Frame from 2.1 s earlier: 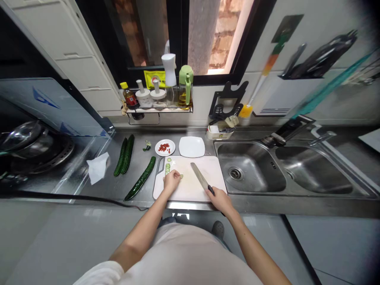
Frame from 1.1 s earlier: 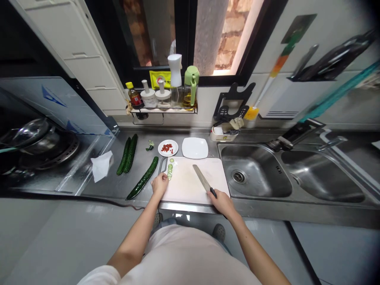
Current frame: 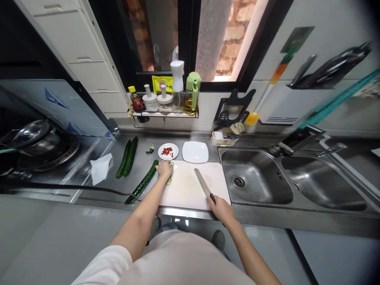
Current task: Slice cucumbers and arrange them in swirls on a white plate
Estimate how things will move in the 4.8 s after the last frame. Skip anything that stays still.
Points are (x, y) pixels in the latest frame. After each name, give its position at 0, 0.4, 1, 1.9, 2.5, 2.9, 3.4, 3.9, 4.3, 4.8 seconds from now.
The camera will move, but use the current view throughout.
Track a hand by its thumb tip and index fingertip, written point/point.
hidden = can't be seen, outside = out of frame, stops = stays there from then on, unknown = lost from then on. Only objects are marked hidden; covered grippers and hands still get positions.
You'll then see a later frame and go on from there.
kitchen knife with black handle: (205, 187) (205, 187) (206, 188) (201, 193) (201, 195) (201, 193) (201, 192) stops
left hand: (171, 164)/(170, 162) (171, 164)/(172, 163) (184, 174)/(186, 175) (183, 176)/(182, 174) stops

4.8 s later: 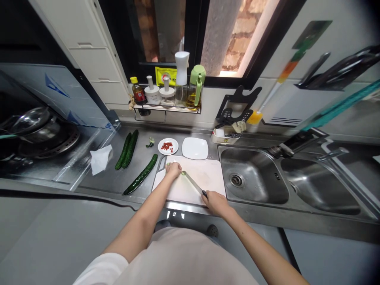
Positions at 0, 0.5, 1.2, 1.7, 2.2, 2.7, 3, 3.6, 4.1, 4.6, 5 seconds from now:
kitchen knife with black handle: (197, 186) (198, 186) (199, 184) (200, 187) (200, 186) (199, 188) (199, 190) (204, 189) (205, 186) (217, 181) (218, 182)
thin cucumber slice: (183, 173) (183, 173) (183, 173) (183, 173) (183, 173) (183, 173) (183, 173) (184, 172) (186, 173) (167, 179) (166, 179)
left hand: (181, 171)/(180, 170) (181, 171)/(180, 169) (181, 171)/(180, 169) (181, 172)/(180, 169) (181, 171)/(180, 169) (181, 171)/(180, 170) (181, 170)/(180, 171) (184, 172)/(184, 172) (185, 173)/(185, 173) (166, 179)/(165, 177) (164, 179)/(165, 178)
right hand: (202, 195)/(206, 197) (204, 194)/(207, 196) (205, 192)/(209, 194) (206, 195)/(209, 197) (205, 195)/(208, 197) (205, 196)/(208, 199) (207, 200)/(209, 202) (207, 198)/(209, 204) (207, 195)/(210, 199) (218, 189)/(219, 191) (218, 185)/(218, 191)

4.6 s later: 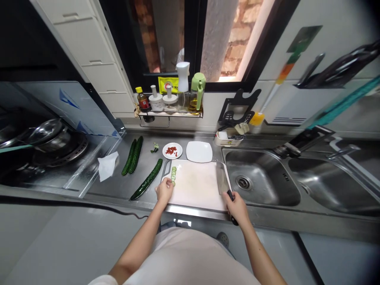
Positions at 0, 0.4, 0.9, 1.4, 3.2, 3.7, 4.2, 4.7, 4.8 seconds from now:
square white plate: (199, 152) (199, 152) (199, 152) (199, 152) (199, 169) (196, 177) stops
left hand: (172, 183)/(171, 182) (170, 184)/(171, 182) (172, 181)/(173, 179) (186, 166)/(184, 162) (183, 180)/(184, 179) (182, 188)/(181, 188) (182, 190)/(181, 188) (181, 189)/(181, 189) (176, 187)/(176, 187)
right hand: (225, 191)/(227, 195) (226, 188)/(226, 194) (226, 190)/(231, 194) (222, 176)/(226, 176) (212, 180)/(212, 178) (210, 189)/(210, 188) stops

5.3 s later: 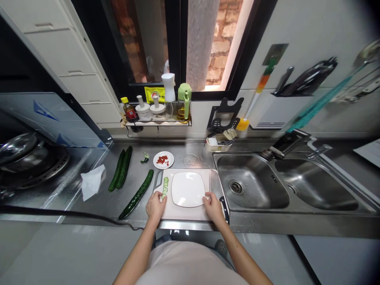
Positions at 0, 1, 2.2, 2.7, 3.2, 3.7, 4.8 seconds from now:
thin cucumber slice: (164, 196) (183, 185) (184, 177) (186, 179) (186, 181) (186, 180) (185, 177)
left hand: (164, 197)/(162, 196) (185, 184)/(181, 178) (188, 180)/(184, 177) (189, 182)/(185, 177) (188, 184)/(185, 180) (187, 183)/(185, 179) (184, 179)/(185, 176)
right hand: (204, 197)/(205, 195) (185, 183)/(184, 184) (189, 181)/(187, 182) (189, 183)/(189, 186) (189, 184)/(188, 187) (189, 183)/(188, 185) (188, 183)/(187, 183)

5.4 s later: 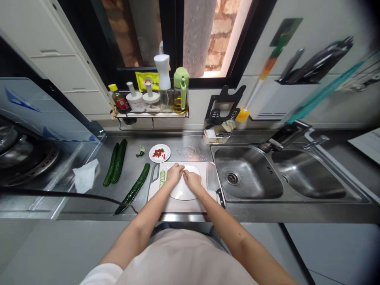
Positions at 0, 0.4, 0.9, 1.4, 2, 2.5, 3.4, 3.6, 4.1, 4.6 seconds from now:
left hand: (182, 170)/(185, 167) (182, 170)/(184, 168) (182, 170)/(184, 167) (182, 169)/(183, 166) (182, 169)/(183, 166) (182, 169)/(183, 166) (168, 183)/(169, 180) (161, 187)/(161, 184) (161, 186)/(157, 186) (161, 187)/(160, 187)
right hand: (185, 174)/(184, 173) (184, 174)/(185, 172) (184, 173)/(185, 172) (185, 173)/(185, 172) (185, 173)/(185, 173) (185, 173)/(186, 173) (187, 186)/(186, 184) (192, 191)/(190, 189) (193, 193)/(191, 193) (194, 193)/(191, 193)

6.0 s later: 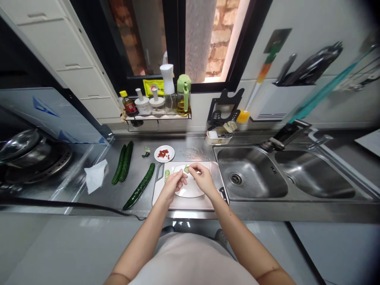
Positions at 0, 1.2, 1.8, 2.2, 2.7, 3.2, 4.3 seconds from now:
left hand: (183, 168)/(185, 176) (185, 172)/(180, 168) (186, 171)/(183, 166) (187, 169)/(183, 168) stops

